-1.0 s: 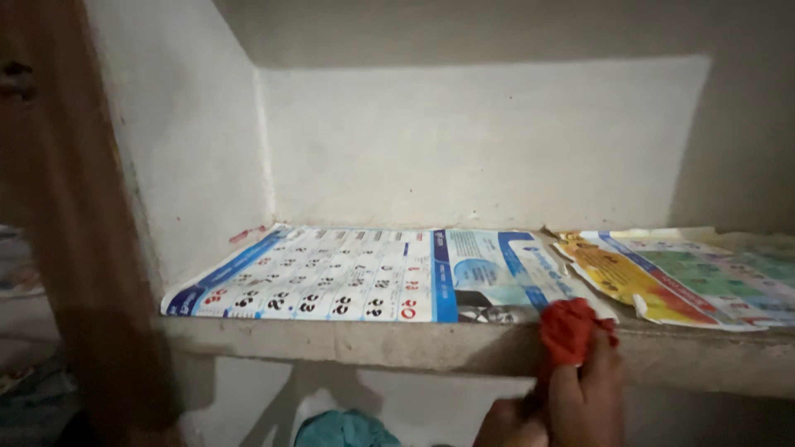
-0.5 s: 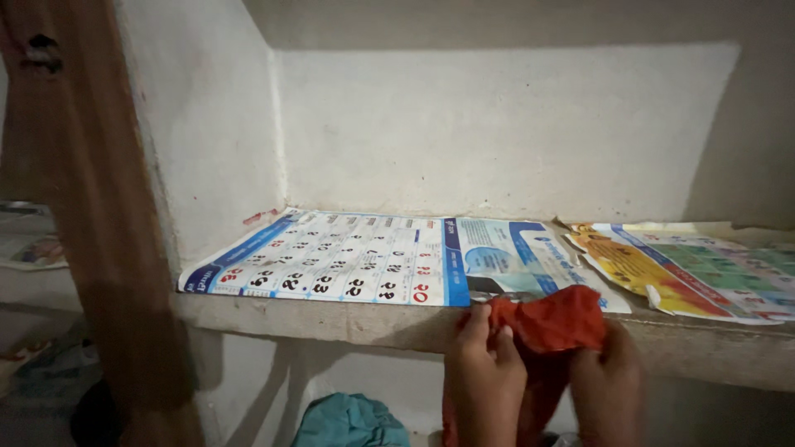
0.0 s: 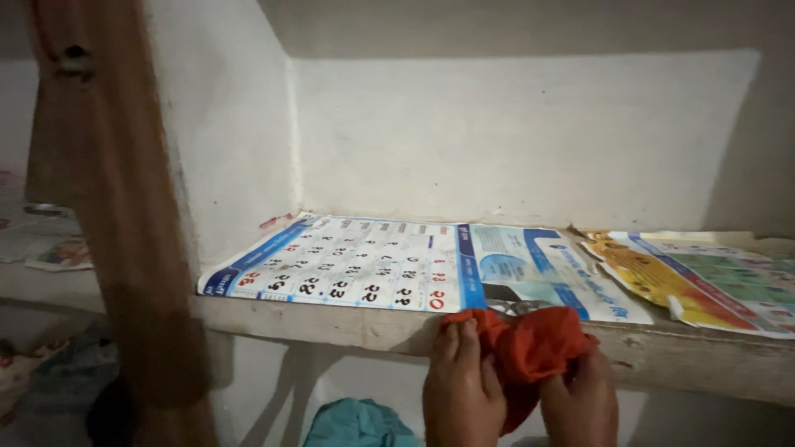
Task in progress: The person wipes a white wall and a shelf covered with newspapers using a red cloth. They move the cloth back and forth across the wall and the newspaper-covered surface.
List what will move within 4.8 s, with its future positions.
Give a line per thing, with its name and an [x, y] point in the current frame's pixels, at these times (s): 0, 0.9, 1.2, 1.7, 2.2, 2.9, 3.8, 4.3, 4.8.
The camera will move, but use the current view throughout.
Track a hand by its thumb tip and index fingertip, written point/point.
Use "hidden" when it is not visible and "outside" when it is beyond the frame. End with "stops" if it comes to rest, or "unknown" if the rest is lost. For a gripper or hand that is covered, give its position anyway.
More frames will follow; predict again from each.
red cloth: [528, 349] [432, 339] [399, 347] [409, 348] [305, 333] [351, 365] [306, 348] [185, 304] [80, 212]
left hand: [482, 365]/[467, 322] [395, 374]/[391, 326] [366, 365]/[347, 320] [357, 340]/[325, 305] [252, 321]/[224, 285] [323, 426]/[335, 409] [282, 348]/[278, 316] [88, 258]/[116, 240] outside/[5, 154]
right hand: [549, 365]/[563, 345] [442, 351]/[464, 319] [430, 361]/[437, 328] [452, 356]/[449, 328] [358, 346]/[365, 315] [367, 350]/[389, 336] [344, 362]/[353, 343] [254, 273]/[268, 274] [113, 174]/[152, 159]

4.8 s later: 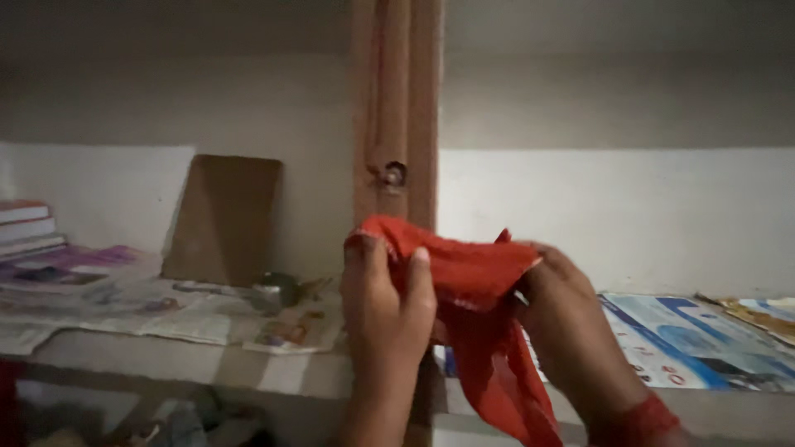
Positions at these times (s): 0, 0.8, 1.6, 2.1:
red cloth: [470, 296] [380, 277] [376, 313] [519, 355]
left hand: [419, 251]/[398, 244] [370, 296]/[363, 261] [367, 313]/[345, 282] [501, 372]/[479, 316]
right hand: [508, 263]/[500, 248] [381, 275]/[407, 245] [400, 314]/[410, 289] [572, 357]/[554, 317]

